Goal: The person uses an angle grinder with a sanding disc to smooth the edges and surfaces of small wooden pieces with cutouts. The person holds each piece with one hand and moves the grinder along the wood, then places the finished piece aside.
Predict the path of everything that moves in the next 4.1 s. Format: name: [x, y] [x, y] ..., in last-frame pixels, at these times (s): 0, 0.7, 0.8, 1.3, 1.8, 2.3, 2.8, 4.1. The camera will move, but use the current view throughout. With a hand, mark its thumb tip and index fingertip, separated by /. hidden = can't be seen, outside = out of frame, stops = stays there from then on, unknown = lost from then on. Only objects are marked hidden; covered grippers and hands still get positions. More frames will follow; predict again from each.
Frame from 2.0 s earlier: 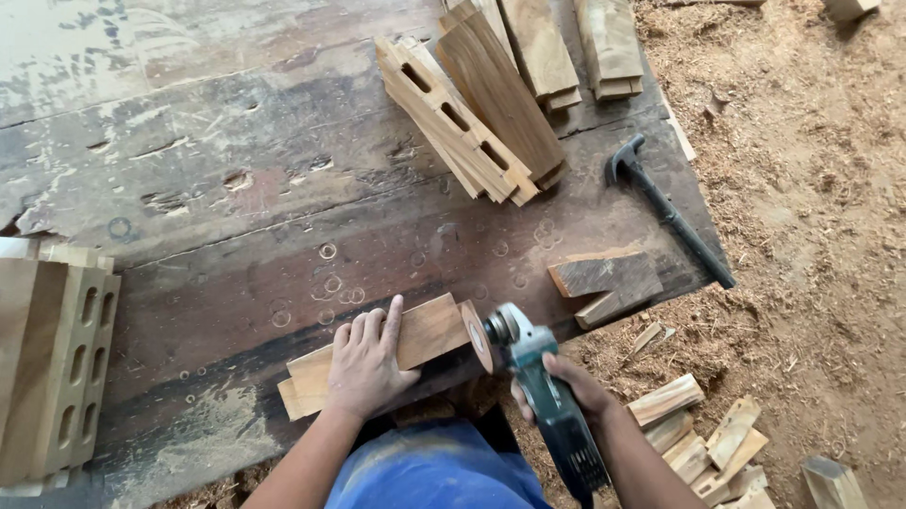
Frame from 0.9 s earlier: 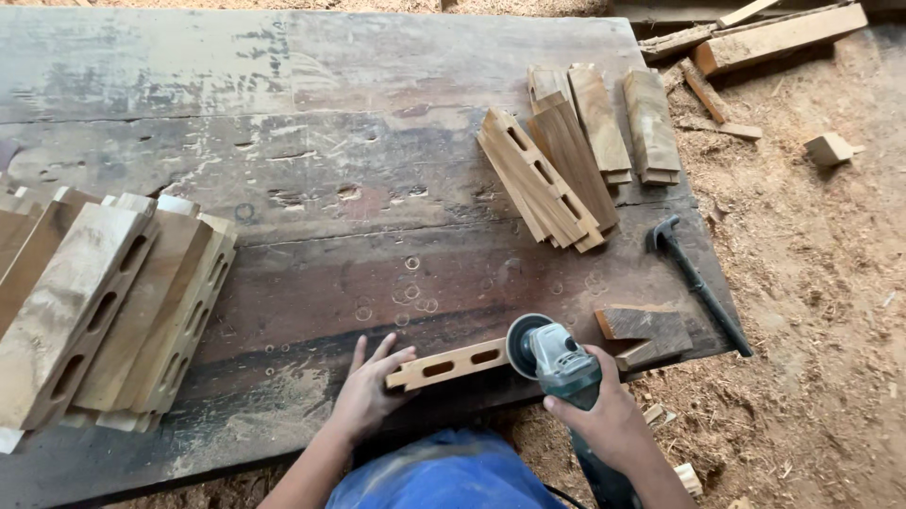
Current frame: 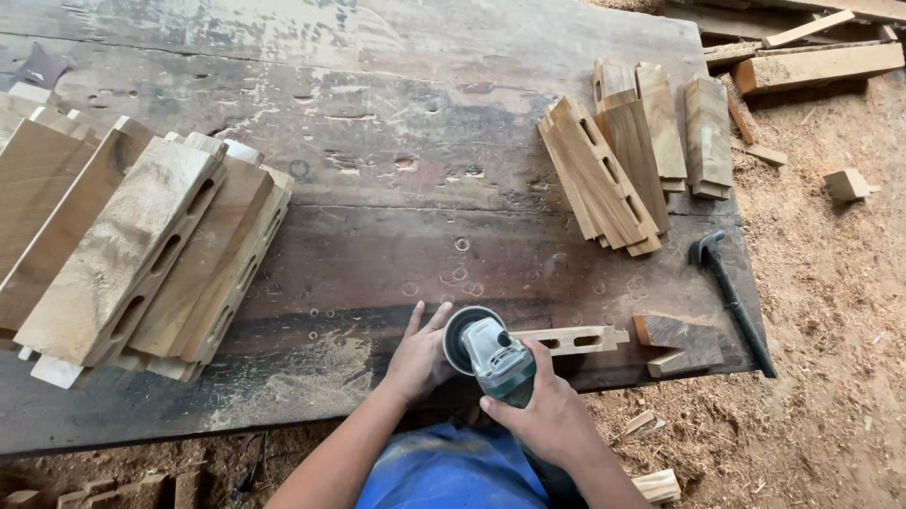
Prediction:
teal angle grinder: [507, 376] [572, 387] [586, 391] [638, 404] [635, 389] [516, 384] [603, 387] [696, 399]
slotted wooden piece with tenon ends: [545, 342] [506, 348] [516, 350] [527, 351] [522, 350] [544, 345] [522, 348] [521, 351]
right hand: [487, 403]/[527, 336] [548, 409]/[595, 356] [562, 409]/[612, 362] [608, 416]/[661, 384] [605, 397]/[657, 372] [498, 407]/[543, 342] [577, 404]/[629, 366] [660, 409]/[713, 397]

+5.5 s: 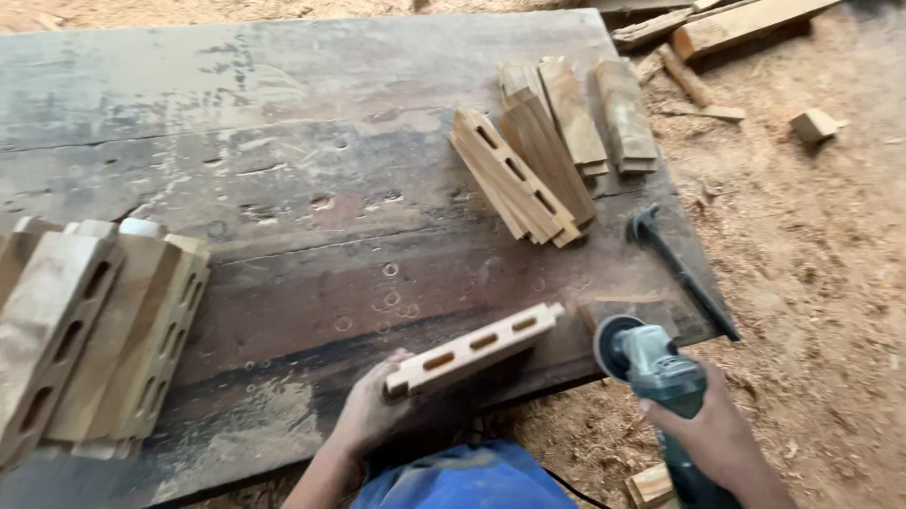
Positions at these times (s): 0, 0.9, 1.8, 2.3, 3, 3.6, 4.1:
teal angle grinder: [670, 387] [612, 331] [599, 401] [568, 379] [568, 372] [578, 372] [570, 374]
slotted wooden piece with tenon ends: [476, 351] [457, 350] [414, 390] [409, 386] stops
left hand: [413, 396]/[407, 362] [409, 399]/[393, 370] [492, 389]/[477, 355] stops
right hand: [638, 403]/[686, 360] [592, 354]/[627, 310] [575, 420]/[620, 363] [547, 401]/[588, 342] [546, 395]/[584, 335] [558, 395]/[597, 338] [553, 398]/[591, 341]

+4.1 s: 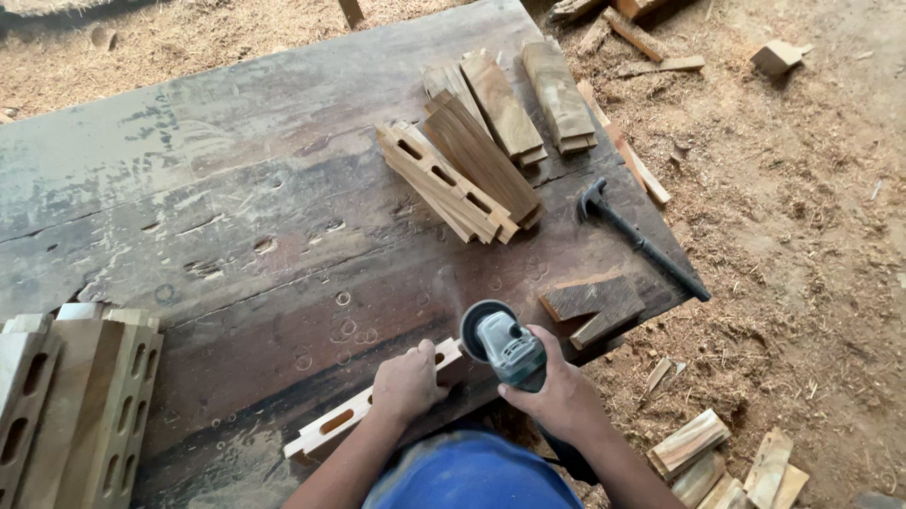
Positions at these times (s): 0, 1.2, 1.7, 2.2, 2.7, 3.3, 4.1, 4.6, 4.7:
teal angle grinder: [520, 362] [530, 379] [534, 380] [534, 377] [546, 367] [500, 357] [514, 360] [503, 354] [503, 353]
slotted wooden piece with tenon ends: [365, 407] [387, 414] [388, 413] [388, 412] [380, 392] [371, 394] [365, 390] stops
left hand: [448, 388]/[427, 362] [440, 384]/[431, 339] [438, 382]/[431, 339] [437, 383]/[432, 339] [454, 392]/[433, 324] [440, 396]/[426, 327] stops
right hand: [503, 390]/[537, 325] [512, 410]/[542, 337] [520, 413]/[547, 338] [517, 410]/[543, 337] [529, 397]/[566, 336] [484, 382]/[521, 322] [494, 389]/[534, 332] [487, 381]/[525, 325] [485, 379]/[523, 322]

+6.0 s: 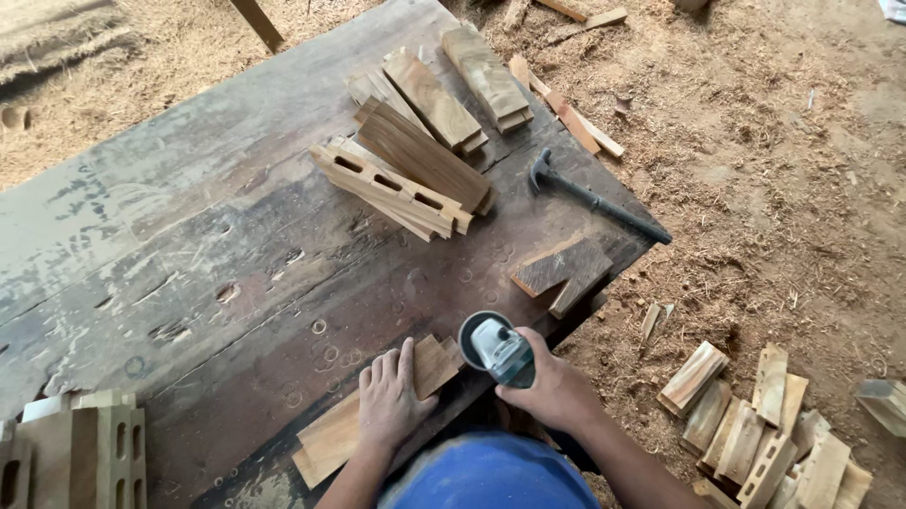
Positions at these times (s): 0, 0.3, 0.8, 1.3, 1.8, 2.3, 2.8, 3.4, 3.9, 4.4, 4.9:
teal angle grinder: [511, 361] [553, 363] [510, 371] [503, 373] [516, 363] [523, 356] [549, 392] [545, 400] [538, 403] [552, 395] [524, 395]
slotted wooden piece with tenon ends: [362, 417] [371, 417] [368, 421] [365, 425] [367, 425] [369, 422] [368, 439] [374, 446] [377, 448] [383, 453] [365, 431]
left hand: [433, 400]/[405, 339] [436, 398]/[399, 342] [442, 404]/[414, 367] [442, 408]/[416, 373] [443, 407]/[417, 369] [439, 406]/[418, 374] [418, 403]/[415, 375] [426, 409]/[418, 377] [429, 409]/[421, 379] [431, 426]/[416, 370] [440, 418]/[406, 359]
right hand: [499, 394]/[522, 329] [531, 385]/[568, 326] [499, 402]/[520, 329] [493, 406]/[514, 333] [504, 395]/[527, 324] [510, 395]/[536, 328] [548, 383]/[525, 373] [545, 377]/[511, 393] [539, 381]/[509, 394] [554, 373]/[528, 389] [521, 372]/[501, 392]

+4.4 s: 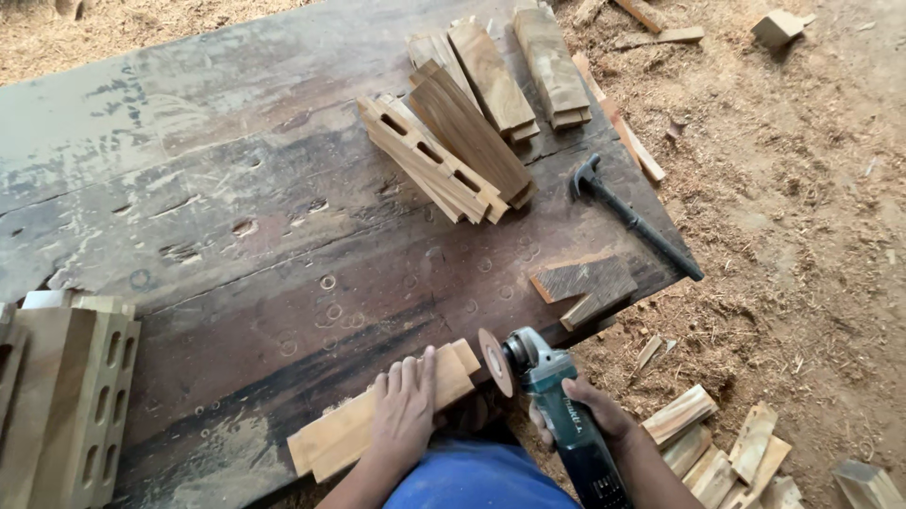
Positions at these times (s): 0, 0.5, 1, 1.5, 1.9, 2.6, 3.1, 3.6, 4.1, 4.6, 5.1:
teal angle grinder: [559, 400] [530, 393] [519, 376] [569, 421] [512, 395] [514, 388] [513, 385] [514, 383] [526, 369] [493, 351] [515, 381]
slotted wooden piece with tenon ends: [377, 413] [363, 387] [364, 387] [361, 394] [358, 396] [356, 390] [360, 388] [364, 386] [368, 377] [368, 388] [369, 381]
right hand: [569, 379]/[535, 387] [533, 369]/[506, 383] [521, 355]/[496, 369] [569, 417]/[549, 397] [487, 418]/[531, 352] [493, 415]/[538, 349] [493, 412]/[534, 349] [492, 412]/[535, 349] [502, 398]/[553, 343] [475, 378]/[521, 321] [492, 407]/[538, 350]

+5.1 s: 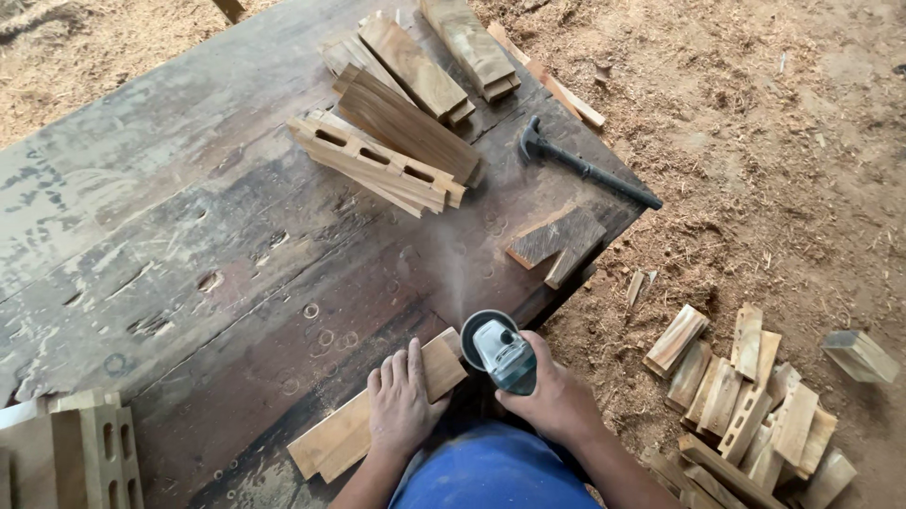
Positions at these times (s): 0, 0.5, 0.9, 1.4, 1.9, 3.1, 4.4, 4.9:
teal angle grinder: [512, 366] [495, 344] [504, 359] [531, 349] [634, 313] [633, 336] [475, 363] [481, 354]
slotted wooden piece with tenon ends: [374, 410] [370, 414] [371, 416] [373, 410] [452, 403] [346, 392] [345, 408] [347, 408]
left hand: [448, 397]/[410, 338] [445, 401]/[407, 341] [447, 397]/[409, 338] [439, 398]/[411, 338] [470, 419]/[428, 362] [411, 372]/[373, 314] [418, 385]/[385, 333] [419, 384]/[387, 332]
right hand: [498, 397]/[525, 330] [484, 379]/[509, 310] [493, 391]/[514, 322] [517, 383]/[548, 323] [632, 314]/[634, 295] [617, 346]/[620, 314] [461, 394]/[490, 328] [463, 384]/[494, 321]

